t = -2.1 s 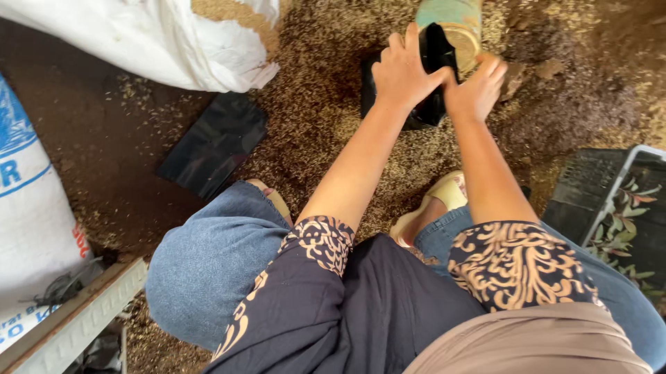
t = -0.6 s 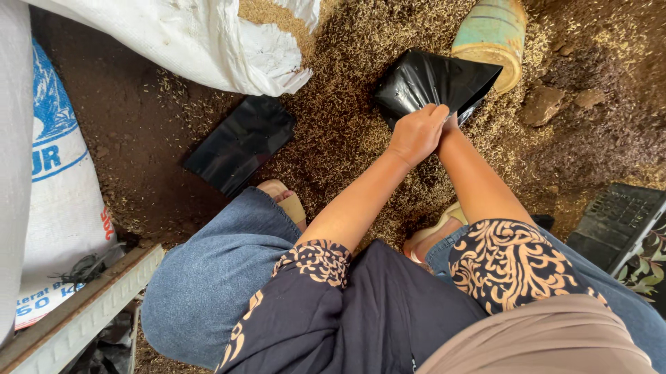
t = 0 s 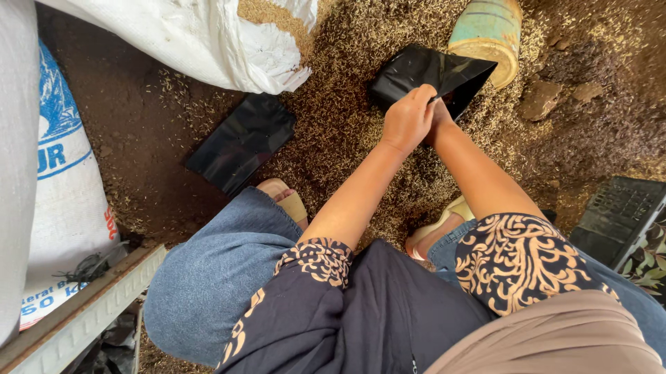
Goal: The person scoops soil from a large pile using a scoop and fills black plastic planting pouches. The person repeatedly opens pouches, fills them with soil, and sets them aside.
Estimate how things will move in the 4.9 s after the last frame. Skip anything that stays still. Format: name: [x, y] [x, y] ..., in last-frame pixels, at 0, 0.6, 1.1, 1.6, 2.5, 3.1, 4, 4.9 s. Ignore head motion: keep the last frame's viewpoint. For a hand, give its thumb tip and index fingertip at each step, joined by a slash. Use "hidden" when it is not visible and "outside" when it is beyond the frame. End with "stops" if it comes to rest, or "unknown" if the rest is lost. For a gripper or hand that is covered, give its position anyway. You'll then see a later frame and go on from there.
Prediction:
black plastic planting pouch: [432, 77] [447, 97] [437, 73] [424, 83] [432, 85] [426, 99] [430, 83] [417, 102]
left hand: [434, 99]/[430, 97] [449, 60]/[463, 35] [400, 87]/[397, 85] [407, 81]/[404, 45] [432, 115]/[427, 115] [426, 60]/[394, 75] [421, 89]/[403, 73] [401, 92]/[371, 74]
right hand: [420, 113]/[421, 112] [477, 86]/[504, 86] [481, 69]/[478, 60] [432, 94]/[434, 93] [423, 116]/[425, 96] [421, 123]/[427, 118] [410, 109]/[410, 108] [447, 90]/[463, 75]

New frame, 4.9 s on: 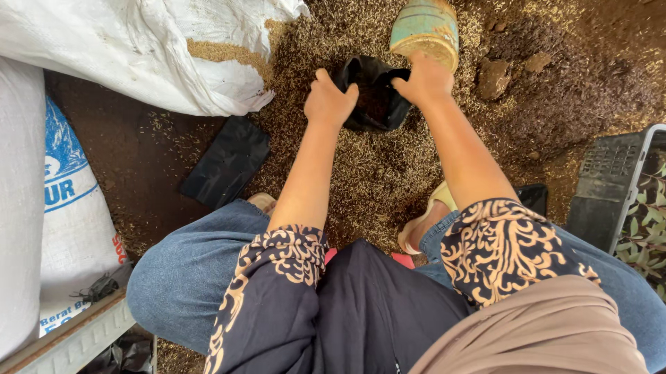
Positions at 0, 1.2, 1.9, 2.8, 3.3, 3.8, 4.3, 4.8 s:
black plastic planting pouch: [373, 93] [378, 90] [378, 90] [380, 87] [362, 97] [382, 77] [372, 83] [369, 84]
green and yellow plastic scoop: [425, 31] [441, 6] [416, 20] [474, 28] [436, 53] [470, 44] [425, 43] [425, 43]
left hand: [351, 86]/[323, 76] [316, 63]/[296, 54] [343, 30]/[318, 26] [368, 59]/[367, 44] [360, 31]/[355, 36] [362, 33]/[364, 13] [347, 91]/[336, 91] [344, 94]/[324, 102]
right hand: [395, 77]/[408, 61] [444, 26]/outside [423, 8]/outside outside [435, 48]/outside [478, 0]/outside [401, 75]/[416, 91] [415, 96]/[412, 106]

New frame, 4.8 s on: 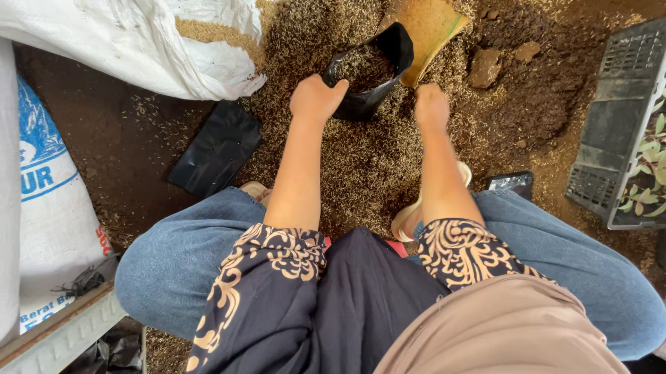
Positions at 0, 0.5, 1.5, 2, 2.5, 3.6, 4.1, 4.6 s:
black plastic planting pouch: [368, 73] [356, 73] [367, 82] [389, 95] [533, 168] [579, 261] [579, 261] hidden
left hand: [343, 83]/[323, 91] [359, 101]/[347, 112] [335, 82]/[320, 85] [362, 85]/[344, 94] [551, 143]/[532, 139] [500, 163]/[501, 161] [387, 146]/[386, 145] [245, 111]/[245, 108]
right hand: [415, 85]/[412, 96] [412, 66]/[416, 50] [401, 81]/[411, 86] [438, 92]/[445, 91] unknown

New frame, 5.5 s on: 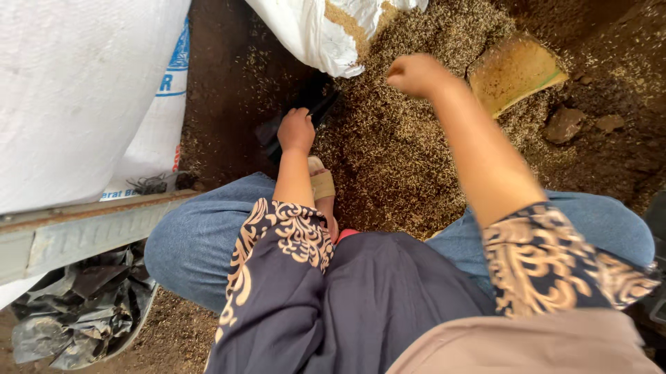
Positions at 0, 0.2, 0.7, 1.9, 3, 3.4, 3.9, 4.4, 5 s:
stack of flat black pouches: [302, 116] [356, 101] [408, 115] [425, 103] [439, 101] [461, 103] [539, 92] [303, 119] [303, 119]
black plastic planting pouch: hidden hidden hidden hidden hidden [424, 101] [352, 63] [353, 73] [448, 83]
left hand: [309, 119]/[308, 115] [340, 117]/[339, 112] [418, 93]/[412, 79] [421, 80]/[423, 81] [415, 78]/[421, 78] [407, 75]/[419, 74] [305, 41]/[315, 32] [298, 49]/[309, 39] [399, 82]/[410, 88]
right hand: [390, 85]/[391, 81] [359, 109]/[371, 107] [423, 99]/[413, 101] [436, 90]/[438, 82] [462, 83]/[454, 86] [492, 73]/[491, 88] [593, 93]/[577, 91] [407, 97]/[394, 95] [453, 87]/[458, 79]

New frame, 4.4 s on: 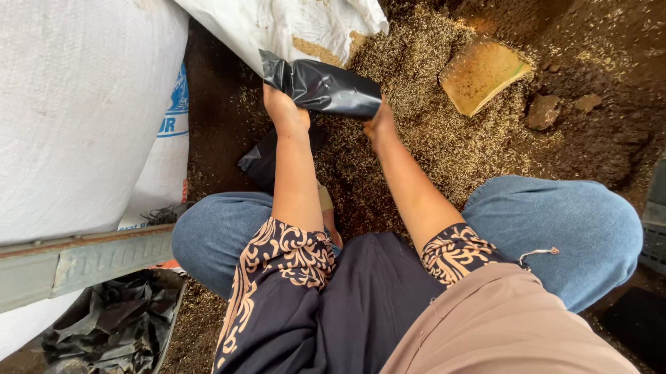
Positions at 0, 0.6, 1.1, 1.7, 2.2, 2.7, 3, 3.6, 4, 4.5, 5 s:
black plastic planting pouch: [323, 87] [410, 84] [394, 99] [390, 103] [406, 83] [420, 80] [431, 92] [406, 93] [406, 87] [418, 95] [376, 86]
left hand: [272, 75]/[280, 65] [365, 89]/[378, 94] [380, 90]/[385, 97] [389, 90]/[390, 92] [373, 78]/[377, 81] [369, 76]/[369, 76] [397, 75]/[396, 64] [398, 80]/[393, 79] [387, 75]/[383, 75] [382, 85]/[386, 83] [354, 71]/[351, 65]
right hand: [377, 102]/[367, 104] [414, 87]/[419, 80] [404, 92]/[409, 87] [397, 97]/[400, 98] [432, 76]/[433, 78] [464, 66]/[463, 68] [452, 70]/[451, 70] [422, 90]/[427, 78] [421, 78]/[450, 63] [453, 91]/[457, 85] [401, 99]/[408, 82]

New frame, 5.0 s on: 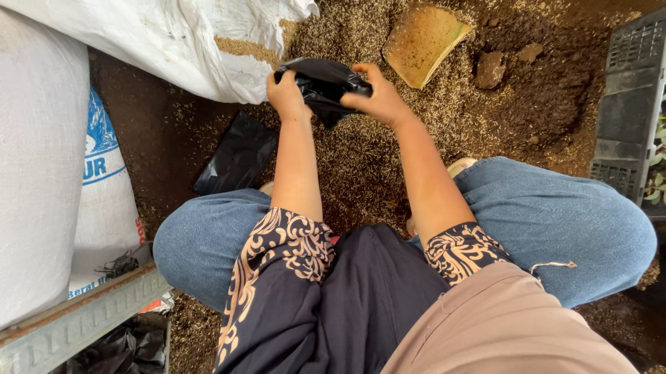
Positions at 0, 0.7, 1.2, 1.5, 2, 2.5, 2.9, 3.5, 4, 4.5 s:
green and yellow plastic scoop: [425, 45] [425, 45] [425, 45] [425, 45] [425, 45] [425, 45] [425, 45] [431, 28] outside [418, 5]
black plastic planting pouch: [325, 87] [344, 97] [364, 103] [381, 95] [358, 94] [358, 95] [361, 94] [376, 68] stops
left hand: [297, 72]/[293, 65] [316, 90]/[317, 77] [328, 94]/[330, 86] [355, 100]/[348, 93] [323, 92]/[317, 82] [329, 90]/[321, 86] [332, 85]/[330, 76] [308, 81]/[290, 80] [314, 56]/[285, 67] [347, 43]/[317, 48]
right hand: [356, 96]/[360, 76] [386, 98]/[385, 86] [387, 88]/[383, 81] [402, 82]/[403, 69] [394, 90]/[401, 73] [356, 98]/[346, 90] [353, 98]/[348, 81] [435, 47]/[465, 36] [451, 21]/outside [437, 28]/outside

